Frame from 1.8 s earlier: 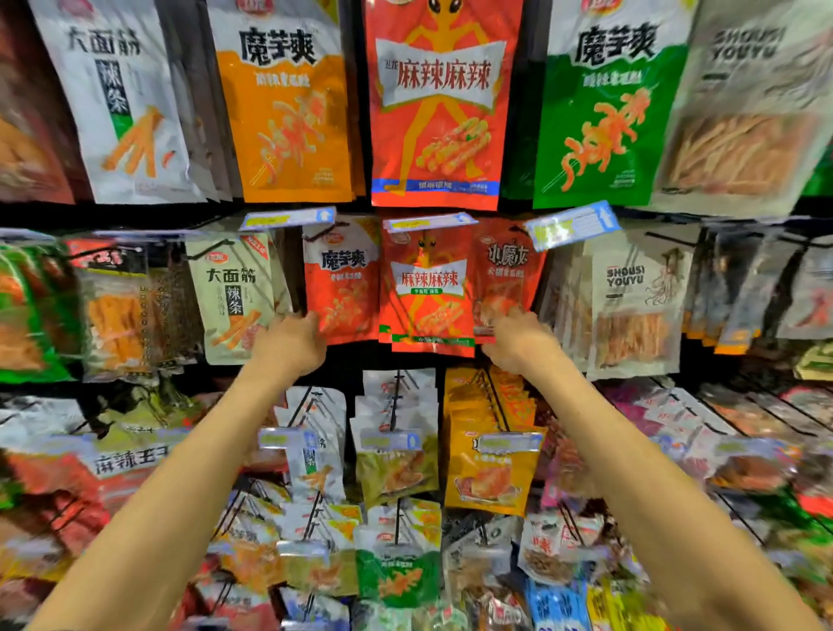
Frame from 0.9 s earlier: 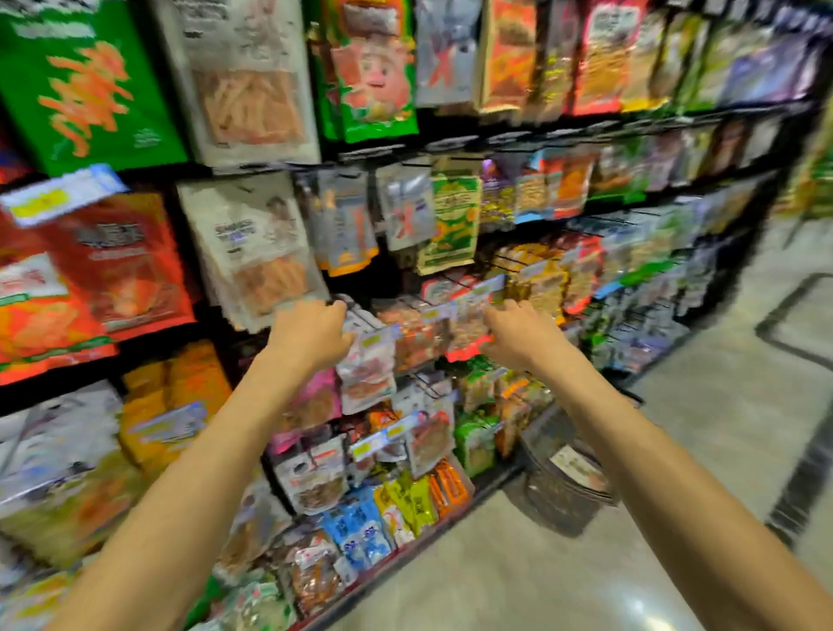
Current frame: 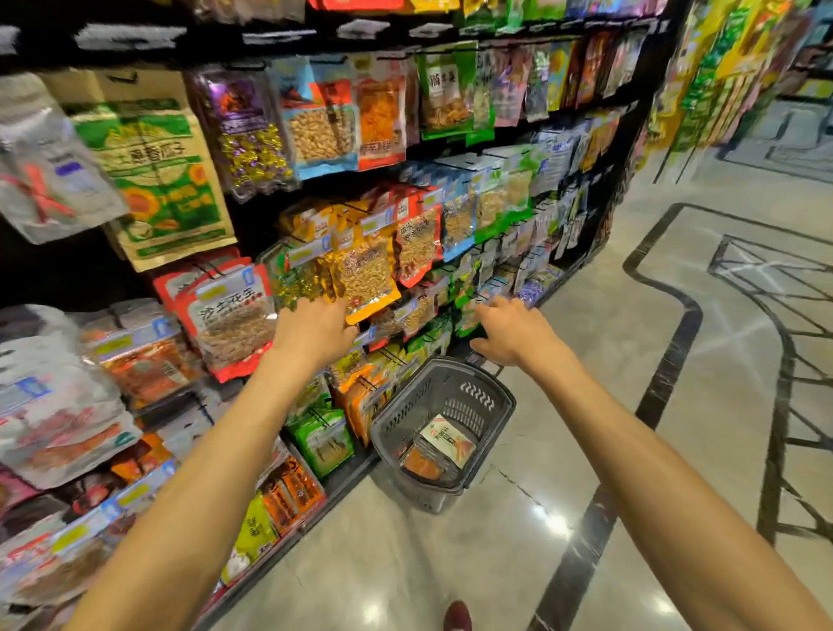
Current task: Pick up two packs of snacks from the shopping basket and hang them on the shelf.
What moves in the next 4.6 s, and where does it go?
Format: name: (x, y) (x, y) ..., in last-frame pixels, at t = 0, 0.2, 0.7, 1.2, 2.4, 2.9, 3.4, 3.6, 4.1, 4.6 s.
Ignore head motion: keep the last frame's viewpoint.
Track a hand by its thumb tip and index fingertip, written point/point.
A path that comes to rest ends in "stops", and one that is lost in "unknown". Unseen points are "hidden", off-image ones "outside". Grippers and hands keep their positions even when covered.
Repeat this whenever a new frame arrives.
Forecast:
clear pack of orange spicy strips: (424, 463) (424, 463) (424, 463) (424, 463) (416, 468) (416, 469) (424, 441) (421, 415) (410, 426) outside
pale green gluten strip pack: (448, 440) (448, 440) (448, 440) (448, 440) (450, 437) (448, 443) (452, 409) (451, 380) (432, 345) (332, 454)
left hand: (355, 324)/(339, 308) (389, 301)/(374, 291) (426, 287)/(410, 288) (435, 356)/(423, 360) (420, 468)/(414, 477) (427, 469)/(418, 474) (433, 444)/(424, 442) (435, 417)/(430, 416) (444, 423)/(437, 427) outside
right hand: (471, 339)/(478, 314) (484, 305)/(493, 292) (494, 282)/(496, 273) (485, 330)/(481, 327) (455, 441)/(458, 436) (448, 447)/(455, 438) (455, 410)/(452, 408) (456, 381)/(453, 380) (435, 343)/(428, 342) (347, 440)/(327, 431)

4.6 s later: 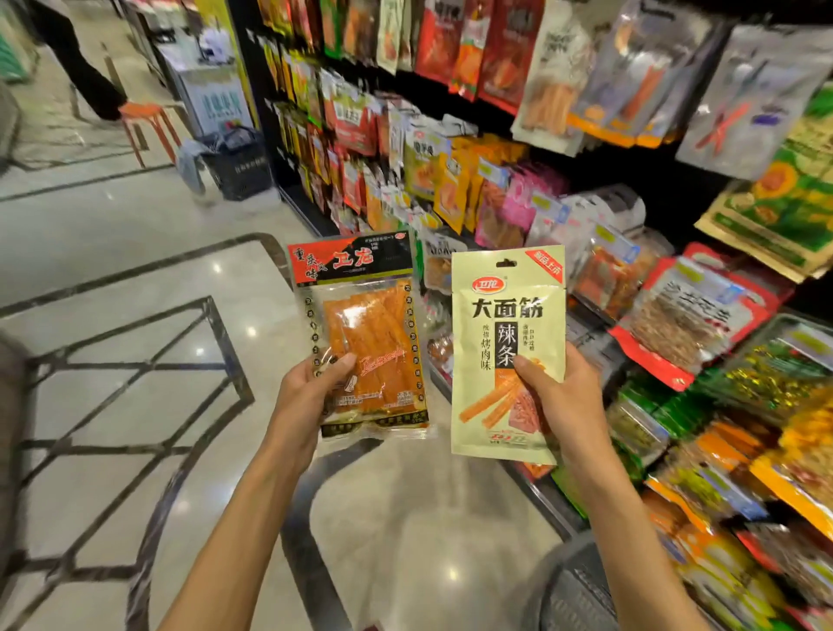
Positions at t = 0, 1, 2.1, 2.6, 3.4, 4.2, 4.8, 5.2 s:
clear pack of orange spicy strips: (363, 336) (226, 138) (256, 51) (302, 25) (320, 5) (328, 6) (340, 10) (346, 13)
pale green gluten strip pack: (508, 353) (328, 142) (317, 64) (344, 39) (341, 21) (352, 18) (372, 22) (384, 27)
left hand: (354, 358)/(355, 350) (226, 151)/(230, 159) (254, 52)/(261, 61) (295, 21)/(296, 32) (318, 9)/(319, 12) (326, 8)/(330, 16) (335, 7)/(344, 18) (343, 15)/(346, 23)
right hand: (518, 359)/(524, 341) (330, 141)/(334, 130) (315, 60)/(322, 54) (342, 39)/(348, 32) (339, 23)/(347, 16) (349, 19)/(356, 12) (370, 20)/(374, 17) (377, 21)/(391, 27)

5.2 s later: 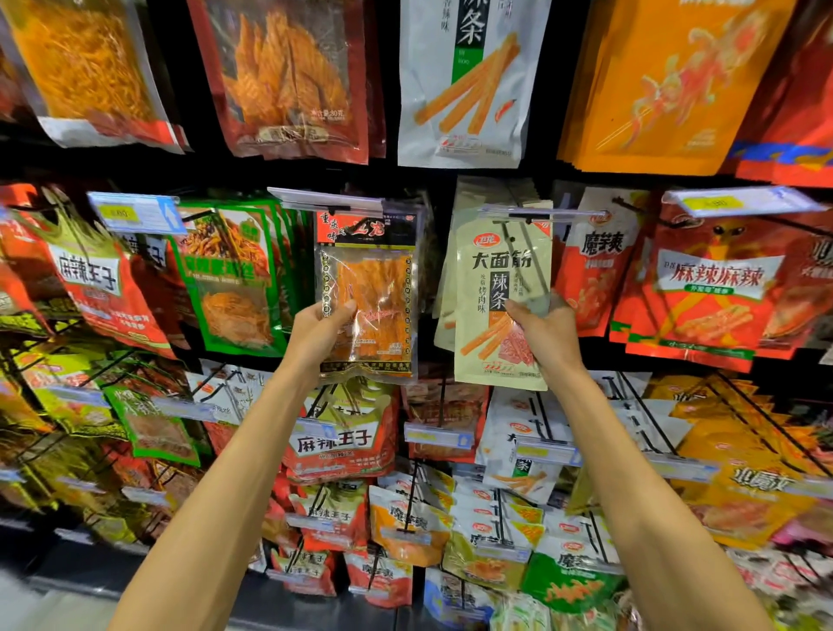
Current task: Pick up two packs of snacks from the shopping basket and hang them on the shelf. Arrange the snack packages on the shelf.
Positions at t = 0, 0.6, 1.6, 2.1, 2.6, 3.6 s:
clear pack of orange spicy strips: (368, 291) (364, 293) (367, 296) (372, 304) (375, 309) (375, 299)
pale green gluten strip pack: (502, 299) (492, 293) (488, 283) stops
left hand: (355, 297)/(356, 306) (334, 328)/(313, 326) (310, 252)/(300, 236) (329, 247)/(347, 246) (332, 275)/(334, 265) (331, 295)/(319, 276)
right hand: (504, 298)/(519, 296) (496, 333)/(516, 324) (384, 278)/(425, 264) unknown

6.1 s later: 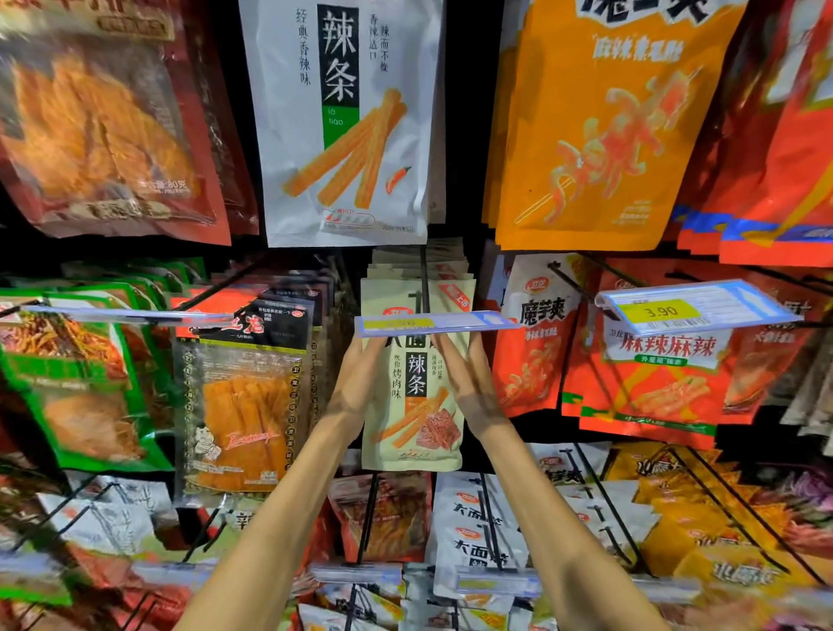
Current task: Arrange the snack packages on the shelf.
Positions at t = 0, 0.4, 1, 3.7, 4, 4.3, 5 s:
pale green gluten strip pack: hidden hidden (417, 367) (401, 375) stops

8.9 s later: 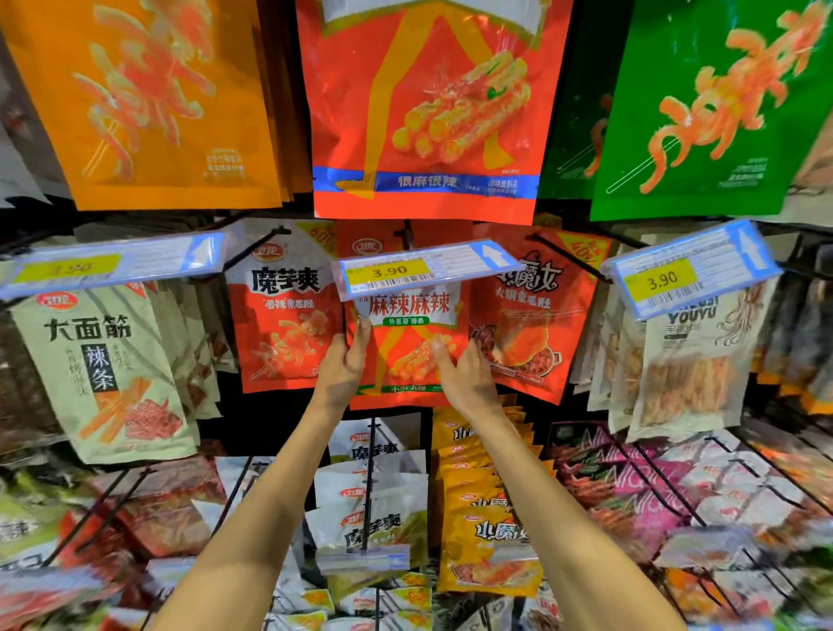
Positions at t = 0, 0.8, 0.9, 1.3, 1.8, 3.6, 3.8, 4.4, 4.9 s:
dark red hotpot snack pack: (531, 310) (531, 310) (531, 310) (531, 310) (526, 317) (511, 312) (513, 312) (517, 311) (524, 306)
left hand: (366, 330)/(370, 336) (375, 388)/(347, 370) (369, 398)/(343, 373) (432, 433)/(406, 397) (516, 404)/(481, 372) (488, 336)/(475, 334) (475, 330)/(487, 348) (472, 349)/(457, 366) (476, 405)/(456, 389)
right hand: (435, 341)/(473, 336) (447, 377)/(475, 347) (463, 386)/(484, 350) (541, 413)/(549, 375) (578, 390)/(578, 359) (545, 319)/(537, 328) (538, 335)/(532, 338) (535, 352)/(544, 353) (575, 409)/(574, 384)

